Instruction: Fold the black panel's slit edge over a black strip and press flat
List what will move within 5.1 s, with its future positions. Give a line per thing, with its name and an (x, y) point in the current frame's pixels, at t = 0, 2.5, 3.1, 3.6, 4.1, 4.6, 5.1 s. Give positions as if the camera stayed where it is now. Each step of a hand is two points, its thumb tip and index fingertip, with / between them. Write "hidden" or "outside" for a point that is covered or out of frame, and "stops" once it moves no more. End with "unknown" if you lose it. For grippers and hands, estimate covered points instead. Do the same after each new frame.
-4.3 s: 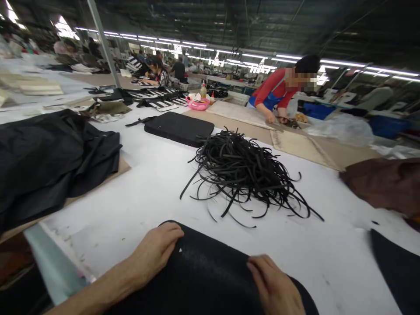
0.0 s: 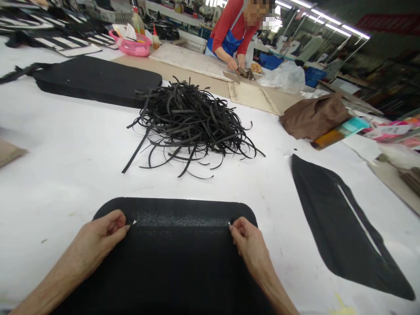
thin black strip: (140, 145) (126, 181) (166, 215) (193, 216) (191, 216) (188, 216) (186, 217)
right hand: (232, 226)/(235, 235) (140, 228)/(118, 209) (202, 215)/(202, 217) (228, 217)/(230, 223) stops

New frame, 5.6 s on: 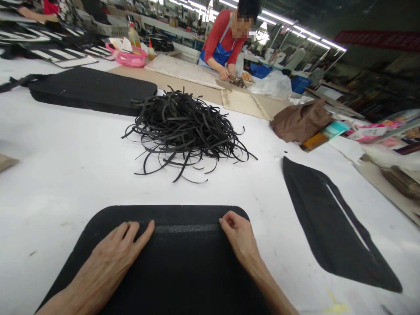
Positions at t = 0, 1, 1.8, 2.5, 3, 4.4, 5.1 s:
black fabric panel with slit: (171, 270) (171, 270) (171, 270) (171, 270) (171, 270) (169, 278) (177, 271)
left hand: (118, 244)/(151, 224) (124, 241)/(162, 221) (101, 247)/(131, 227) (155, 240)/(178, 222) (93, 248)/(125, 231) unknown
right hand: (223, 219)/(226, 228) (225, 222)/(227, 223) (239, 217)/(232, 216) (197, 239)/(182, 224) (224, 232)/(212, 226) (203, 205)/(198, 207) (219, 237)/(215, 245)

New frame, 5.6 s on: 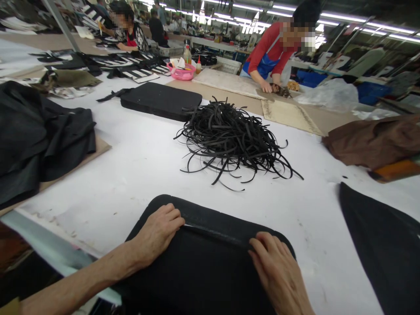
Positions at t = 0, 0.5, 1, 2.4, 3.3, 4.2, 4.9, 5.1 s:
black fabric panel with slit: (210, 265) (208, 266) (209, 267) (204, 273) (211, 271) (204, 261) (203, 255) (203, 255)
left hand: (177, 223)/(182, 230) (186, 226)/(197, 224) (194, 239)/(200, 240) (162, 236)/(182, 236) (161, 229)/(181, 234) (147, 234)/(167, 224) (148, 236)/(169, 221) (145, 233)/(169, 220)
right hand: (253, 248)/(248, 247) (214, 235)/(207, 239) (215, 240)/(208, 240) (259, 268)/(247, 255) (281, 277)/(263, 257) (192, 242)/(178, 232) (187, 239)/(172, 224) (187, 239)/(172, 224)

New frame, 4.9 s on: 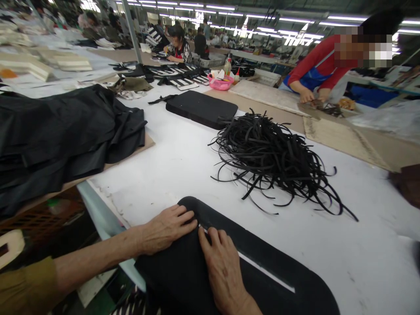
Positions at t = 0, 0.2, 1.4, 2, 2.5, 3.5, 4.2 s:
black fabric panel with slit: (230, 273) (229, 272) (237, 290) (234, 290) (230, 279) (230, 278) (231, 283)
left hand: (179, 233)/(198, 225) (177, 230)/(199, 224) (187, 237)/(206, 237) (187, 238)/(201, 239) (201, 224)/(209, 231) (204, 223)/(205, 228) (205, 220)/(207, 225)
right hand: (212, 249)/(200, 229) (213, 249)/(200, 229) (234, 269)/(223, 251) (260, 291)/(243, 271) (222, 241)/(216, 238) (217, 233)/(217, 235) (257, 254)/(250, 255)

